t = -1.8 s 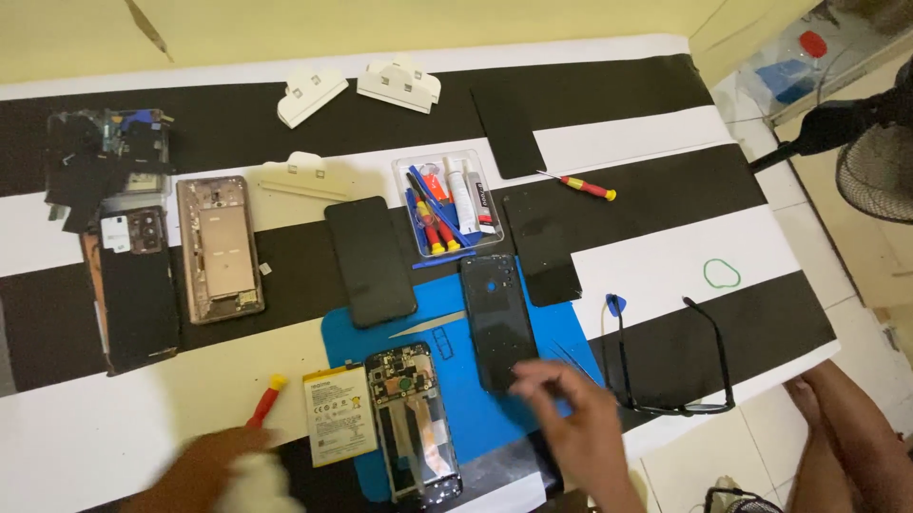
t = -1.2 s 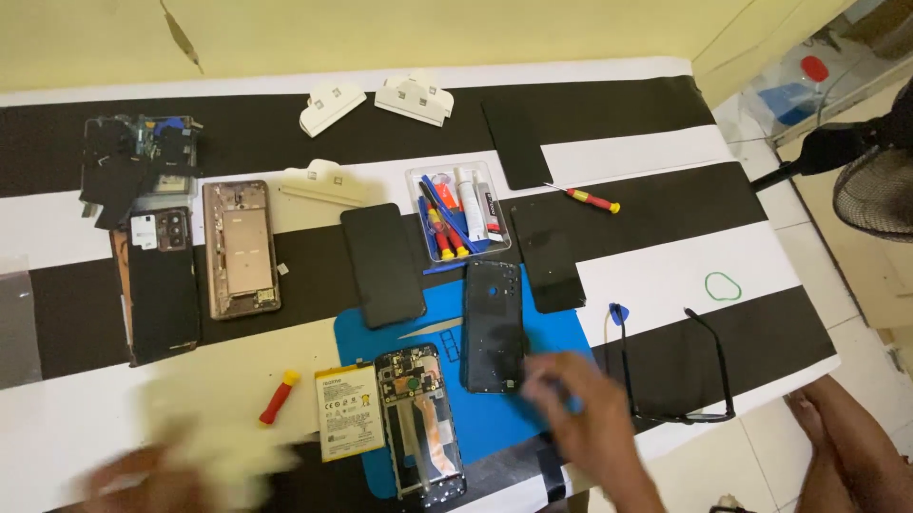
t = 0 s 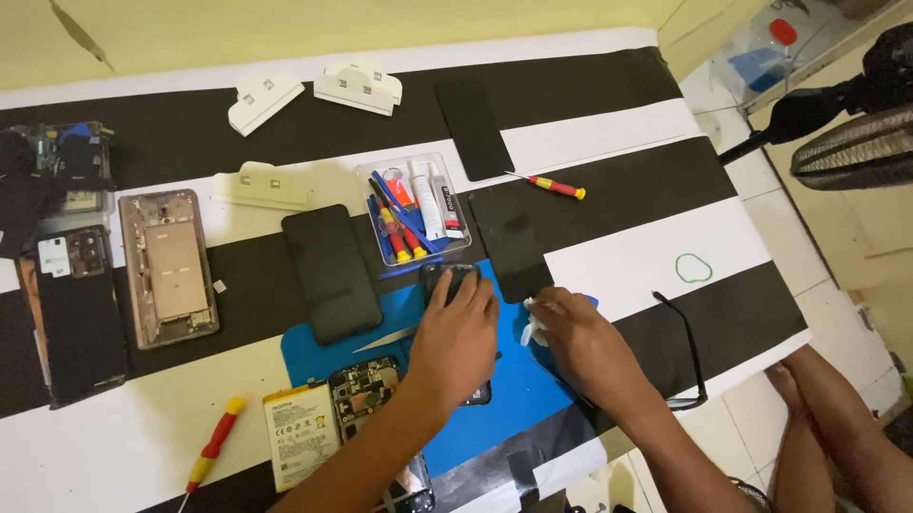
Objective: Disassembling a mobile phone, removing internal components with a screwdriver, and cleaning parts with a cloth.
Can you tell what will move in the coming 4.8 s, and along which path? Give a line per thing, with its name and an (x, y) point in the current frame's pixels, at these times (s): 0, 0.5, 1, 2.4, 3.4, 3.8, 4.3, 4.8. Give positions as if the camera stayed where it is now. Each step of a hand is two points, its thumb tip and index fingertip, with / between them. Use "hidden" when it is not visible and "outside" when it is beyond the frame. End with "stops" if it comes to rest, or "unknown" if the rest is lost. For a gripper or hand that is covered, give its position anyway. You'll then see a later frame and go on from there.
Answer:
crumpled white tissue: (534, 326) (524, 329) (521, 366) (550, 376) (628, 367) (642, 368) (547, 350) (551, 338)
metal tweezers: (567, 369) (567, 369) (567, 369) (567, 369) (567, 369) (567, 369) (567, 369) (594, 353)
left hand: (488, 331)/(496, 297) (493, 340)/(500, 309) (489, 347)/(489, 305) (487, 349)/(493, 308) (484, 345)/(500, 313) (546, 347)/(551, 318) (536, 326)/(536, 313) (547, 317)/(545, 305)
right hand: (546, 331)/(531, 312) (536, 326)/(523, 315) (557, 383)/(514, 363) (547, 405)/(540, 376) (644, 386)/(634, 351) (663, 382)/(645, 352) (580, 427)/(593, 422) (600, 396)/(607, 400)

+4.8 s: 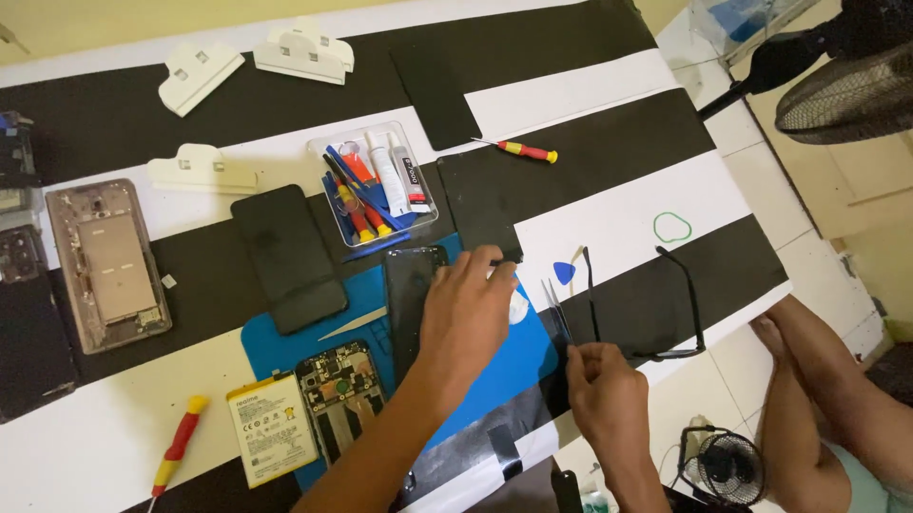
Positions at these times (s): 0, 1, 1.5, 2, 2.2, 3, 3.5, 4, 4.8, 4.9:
crumpled white tissue: (515, 305) (308, 399) (504, 421) (531, 360) (497, 383) (541, 358) (547, 354) (539, 360) (538, 368) (549, 343)
metal tweezers: (559, 316) (521, 320) stops
left hand: (510, 284)/(507, 273) (270, 405)/(260, 380) (480, 448)/(468, 445) (487, 458)/(473, 424) (491, 467)/(475, 427) outside/(305, 497) (338, 510)/(320, 486) (334, 493)/(317, 504) outside (291, 491)/(290, 498)
right hand: (572, 359)/(579, 362) (460, 347)/(457, 334) (478, 463)/(473, 429) (532, 400)/(520, 355) (501, 425)/(486, 384) (523, 374)/(536, 355) (530, 376)/(545, 353) (525, 379)/(536, 357) (523, 388)/(532, 361) (533, 365)/(544, 340)

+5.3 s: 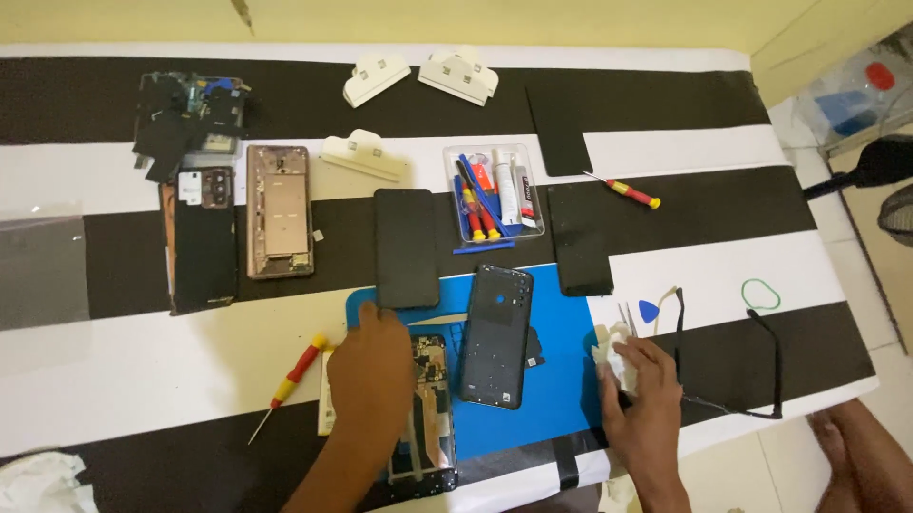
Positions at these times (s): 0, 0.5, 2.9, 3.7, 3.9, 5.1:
left hand: (388, 354)/(387, 340) (395, 344)/(390, 331) (335, 479)/(329, 457) (376, 452)/(377, 425) (380, 456)/(387, 423) (391, 462)/(397, 434)
right hand: (600, 376)/(617, 351) (692, 502)/(711, 473) unknown

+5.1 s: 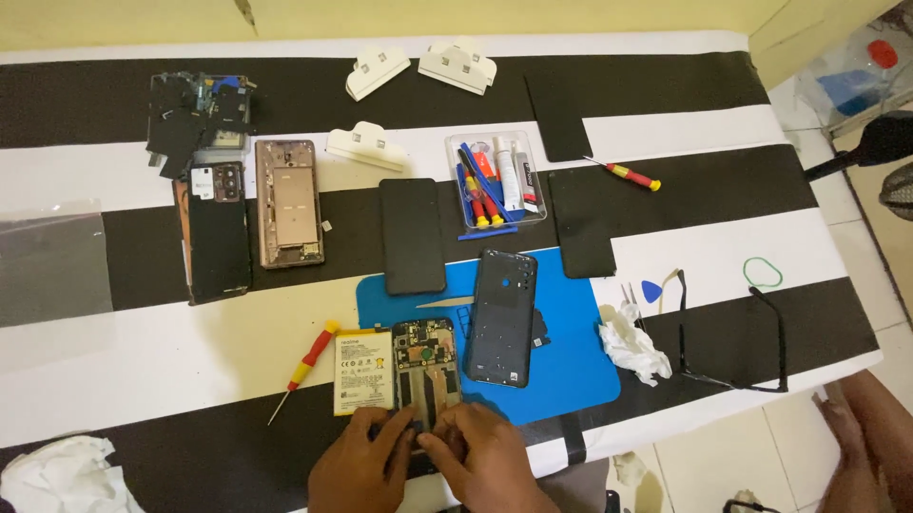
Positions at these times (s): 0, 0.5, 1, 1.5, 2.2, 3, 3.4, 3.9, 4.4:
black phone back cover: (501, 318) (501, 318) (501, 318) (497, 314) (480, 330) (545, 340) (592, 363) (567, 355) (551, 339)
small black motherboard cover plate: (539, 328) (539, 328) (539, 328) (539, 328) (539, 328) (539, 328) (542, 319) (511, 281) (491, 273)
left hand: (403, 441)/(408, 415) (404, 443)/(408, 417) (396, 439)/(399, 409) (311, 380)/(309, 347) (311, 386)/(301, 348) (494, 349)/(494, 302) (519, 350)/(522, 299) (496, 303)/(499, 254) (473, 315)/(473, 268)
right hand: (428, 444)/(443, 442) (428, 447)/(445, 449) (477, 416)/(484, 423) (506, 363)/(537, 327) (516, 370)/(528, 346) (584, 379)/(583, 371) (628, 407)/(626, 400) (603, 395)/(601, 387) (586, 379)/(588, 372)

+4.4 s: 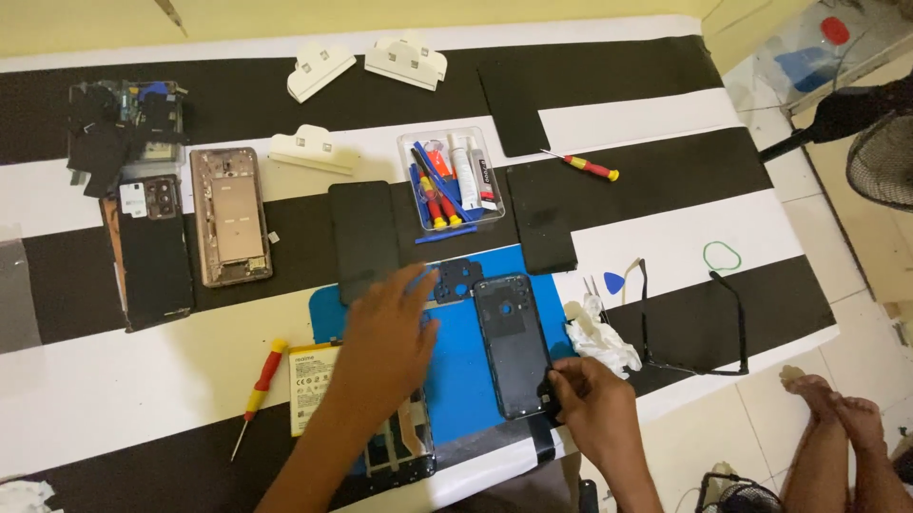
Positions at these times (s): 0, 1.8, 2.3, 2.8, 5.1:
left hand: (434, 325)/(431, 276) (242, 416)/(241, 384) (242, 416)/(242, 383) (316, 422)/(316, 393) unknown

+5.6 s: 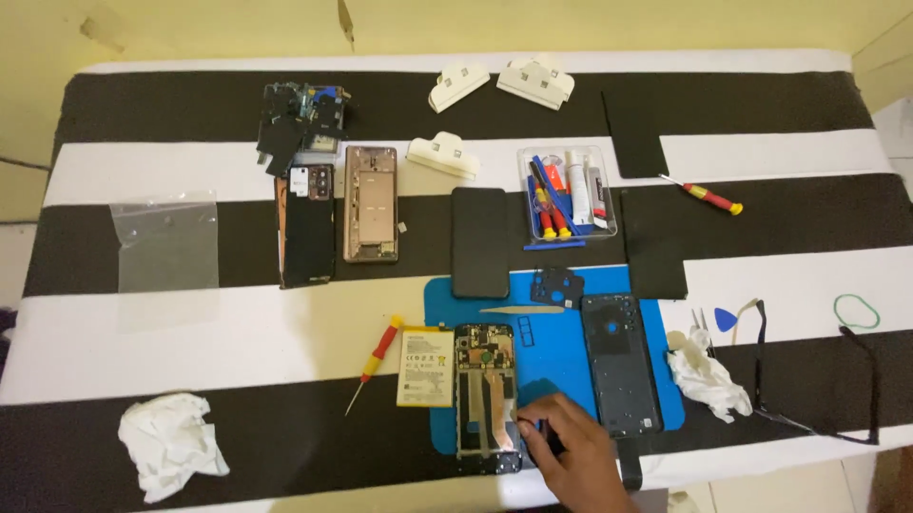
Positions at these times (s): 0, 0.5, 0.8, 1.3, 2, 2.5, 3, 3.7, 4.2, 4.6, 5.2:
red and yellow screwdriver: (374, 361) (374, 361) (378, 352) (520, 435) (564, 383) (547, 382) (524, 353) hidden hidden hidden hidden
right hand: (525, 432)/(527, 425) (530, 436)/(532, 425) (530, 431)/(531, 418) (536, 443)/(534, 422) (568, 411)/(581, 406) (546, 409)/(564, 388) (513, 389)/(516, 375) (497, 377)/(496, 370) (499, 383)/(498, 376) (494, 381)/(498, 377) (491, 383)/(497, 379)

